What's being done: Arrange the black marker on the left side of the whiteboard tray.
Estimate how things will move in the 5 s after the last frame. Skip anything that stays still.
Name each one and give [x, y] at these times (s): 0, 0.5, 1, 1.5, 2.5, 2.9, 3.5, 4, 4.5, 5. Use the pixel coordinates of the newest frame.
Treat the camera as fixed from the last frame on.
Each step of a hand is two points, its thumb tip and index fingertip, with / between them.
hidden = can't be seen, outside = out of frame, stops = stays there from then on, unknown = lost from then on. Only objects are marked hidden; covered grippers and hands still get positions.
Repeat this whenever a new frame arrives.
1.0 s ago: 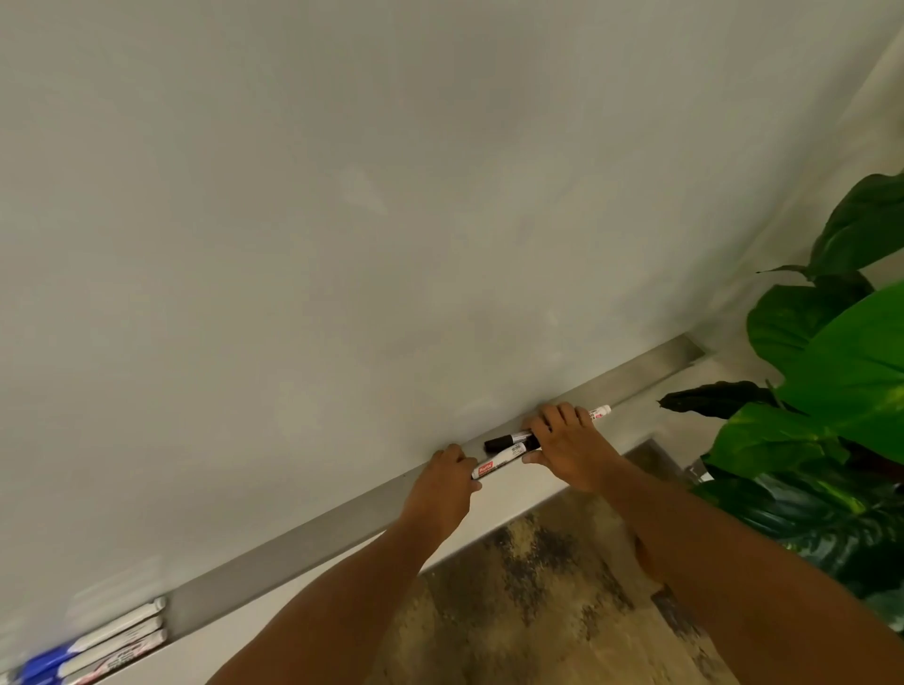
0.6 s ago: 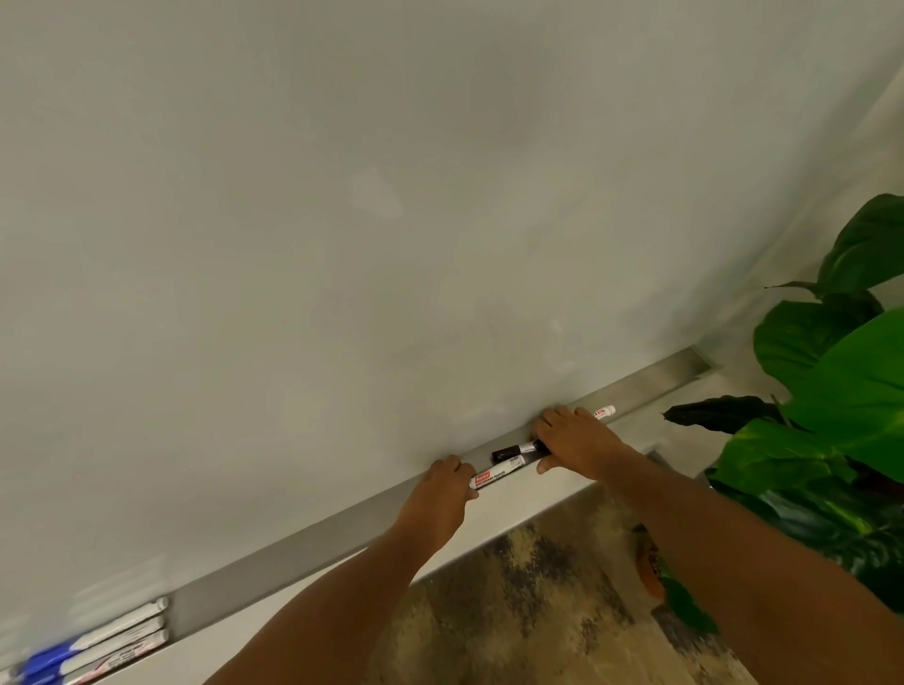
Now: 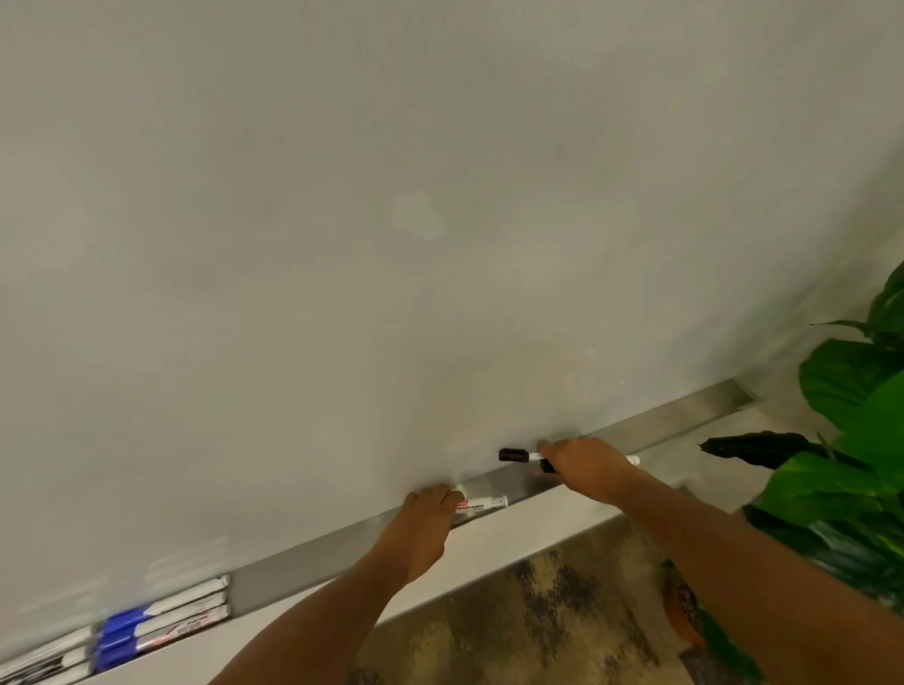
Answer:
black-capped white marker: [466, 507] [377, 541] [291, 583] [288, 584] [273, 595] [273, 595] [273, 595] [267, 598] [274, 594] [279, 592]
black-capped white marker: [535, 458] [410, 498] [308, 544] [292, 549] [286, 563] [273, 571] [281, 576] [273, 580] [276, 577] [281, 577]
black-capped white marker: [589, 463] [467, 497] [368, 530] [352, 541] [353, 545] [339, 531] [303, 547] [282, 556] stops
left hand: [436, 522]/[461, 488] [344, 564]/[375, 524] [266, 598]/[286, 557] [273, 590]/[286, 571] [249, 587]/[263, 558] [241, 595]/[256, 574] [244, 584]/[253, 571] [241, 574]/[242, 561] [241, 582]/[246, 572] [232, 588]/[249, 573]
right hand: [545, 467]/[546, 450] [403, 511]/[426, 502] [295, 564]/[333, 543] [287, 563]/[316, 557] [309, 568]/[293, 551] [317, 565]/[299, 555] [302, 573]/[267, 548] [297, 579]/[273, 553] [310, 581]/[280, 569] [306, 578]/[280, 564]

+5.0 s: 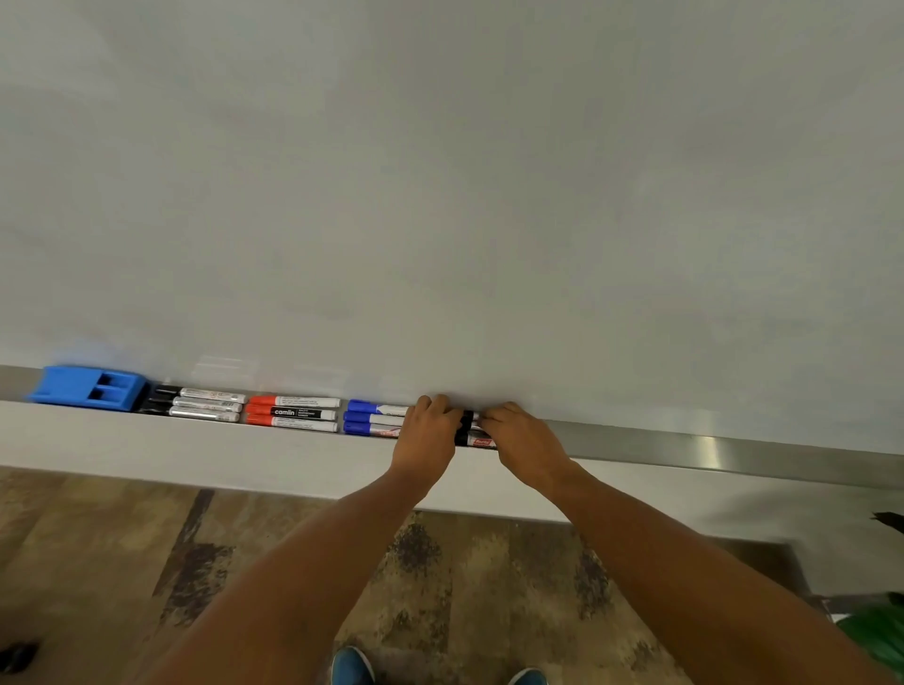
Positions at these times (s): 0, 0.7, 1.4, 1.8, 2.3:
black-capped white marker: [482, 442] [488, 441] [431, 438] [391, 433] [361, 430]
black-capped white marker: [482, 432] [491, 429] [434, 426] [395, 421] [367, 418]
black-capped white marker: [483, 418] [494, 419] [438, 415] [399, 411] [371, 407]
blue-capped marker: [384, 408] [384, 408] [349, 405] [313, 401] [284, 398]
blue-capped marker: [381, 419] [381, 419] [347, 417] [310, 413] [281, 409]
blue-capped marker: [380, 431] [380, 431] [345, 427] [308, 423] [279, 419]
red-capped marker: [295, 401] [295, 401] [264, 399] [226, 395] [194, 391]
red-capped marker with black label: [291, 412] [291, 412] [261, 410] [221, 406] [189, 402]
red-capped marker: [291, 422] [291, 422] [258, 421] [218, 417] [186, 413]
black-capped silver marker: [199, 394] [199, 394] [172, 392] [132, 389] [98, 384]
black-capped silver marker: [194, 404] [194, 404] [168, 403] [128, 398] [94, 395]
black-capped silver marker: [189, 412] [189, 412] [163, 412] [123, 408] [89, 405]
blue whiteboard eraser: [89, 388] [89, 388] [89, 388] [30, 384] outside
left hand: [445, 422]/[457, 417] [461, 441]/[449, 415] [405, 474]/[383, 412] [369, 467]/[343, 407] [351, 465]/[324, 404]
right hand: [501, 442]/[482, 422] [535, 429]/[531, 437] [484, 430]/[482, 440] [444, 424]/[444, 435] [409, 422]/[410, 430]

